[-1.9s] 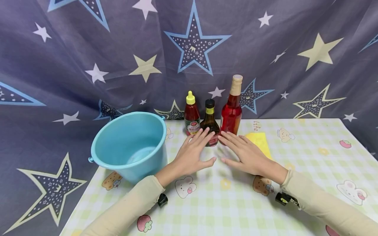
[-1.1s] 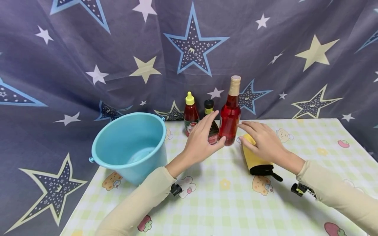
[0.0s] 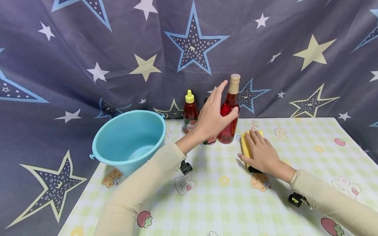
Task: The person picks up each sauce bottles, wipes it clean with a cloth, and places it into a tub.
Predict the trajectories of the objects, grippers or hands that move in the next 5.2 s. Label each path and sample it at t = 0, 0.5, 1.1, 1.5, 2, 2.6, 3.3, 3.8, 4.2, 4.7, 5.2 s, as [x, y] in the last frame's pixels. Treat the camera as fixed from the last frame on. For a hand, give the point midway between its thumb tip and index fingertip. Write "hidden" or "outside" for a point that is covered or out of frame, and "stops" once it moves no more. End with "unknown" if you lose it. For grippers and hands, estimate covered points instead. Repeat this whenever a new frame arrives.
tall red glass bottle: [230, 111] [230, 111] [230, 111] [230, 112] [230, 112] [230, 112] [230, 112] [229, 112] [229, 115] [222, 123] [213, 126]
yellow cloth with black edge: [254, 152] [253, 152] [253, 152] [253, 151] [254, 150] hidden hidden [252, 146] stops
left hand: [227, 95] [231, 80] [237, 75] [236, 77] [236, 77] [236, 77] [236, 78] [232, 78] [233, 79] [225, 90] [217, 93]

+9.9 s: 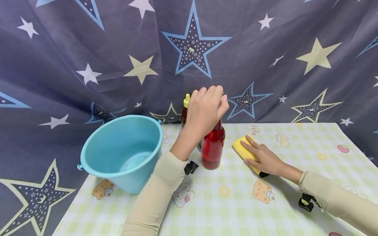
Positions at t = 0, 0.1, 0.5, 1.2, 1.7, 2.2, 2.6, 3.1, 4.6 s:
yellow cloth with black edge: [251, 156] [251, 156] [251, 156] [255, 132] [253, 113] [237, 120] [231, 122] [232, 120] [233, 125]
right hand: [238, 150] [237, 150] [237, 149] [242, 124] [244, 103] [228, 108] [222, 114] [223, 112] [225, 111]

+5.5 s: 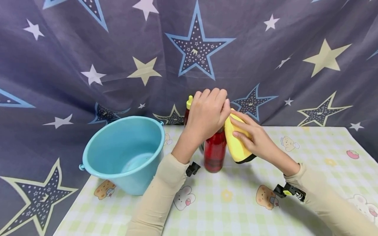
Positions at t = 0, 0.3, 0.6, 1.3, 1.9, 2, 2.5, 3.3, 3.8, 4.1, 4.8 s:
yellow cloth with black edge: [239, 138] [239, 138] [239, 137] [239, 141] [238, 146] [238, 148] [239, 154] [238, 164] [238, 165] [241, 155] [236, 134]
right hand: [227, 126] [226, 126] [226, 126] [225, 129] [224, 133] [223, 136] [223, 141] [221, 151] [221, 151] [224, 142] [225, 126]

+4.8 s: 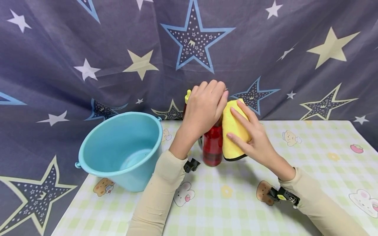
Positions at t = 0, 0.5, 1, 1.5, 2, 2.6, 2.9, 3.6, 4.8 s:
yellow cloth with black edge: [236, 130] [235, 127] [235, 130] [235, 131] [236, 132] [236, 141] [236, 147] stops
right hand: [224, 122] [224, 126] [223, 125] [223, 125] [223, 126] [223, 133] [222, 139] stops

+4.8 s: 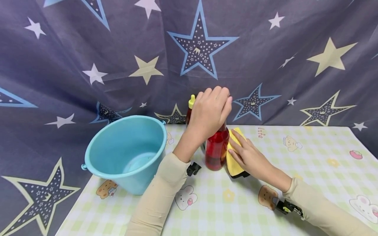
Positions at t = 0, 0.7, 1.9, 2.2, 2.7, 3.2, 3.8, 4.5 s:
yellow cloth with black edge: [237, 153] [251, 114] [237, 128] [237, 131] [238, 135] [237, 139] [236, 149] [236, 154]
right hand: [223, 144] [245, 101] [226, 119] [226, 123] [226, 127] [227, 131] [226, 139] [224, 145]

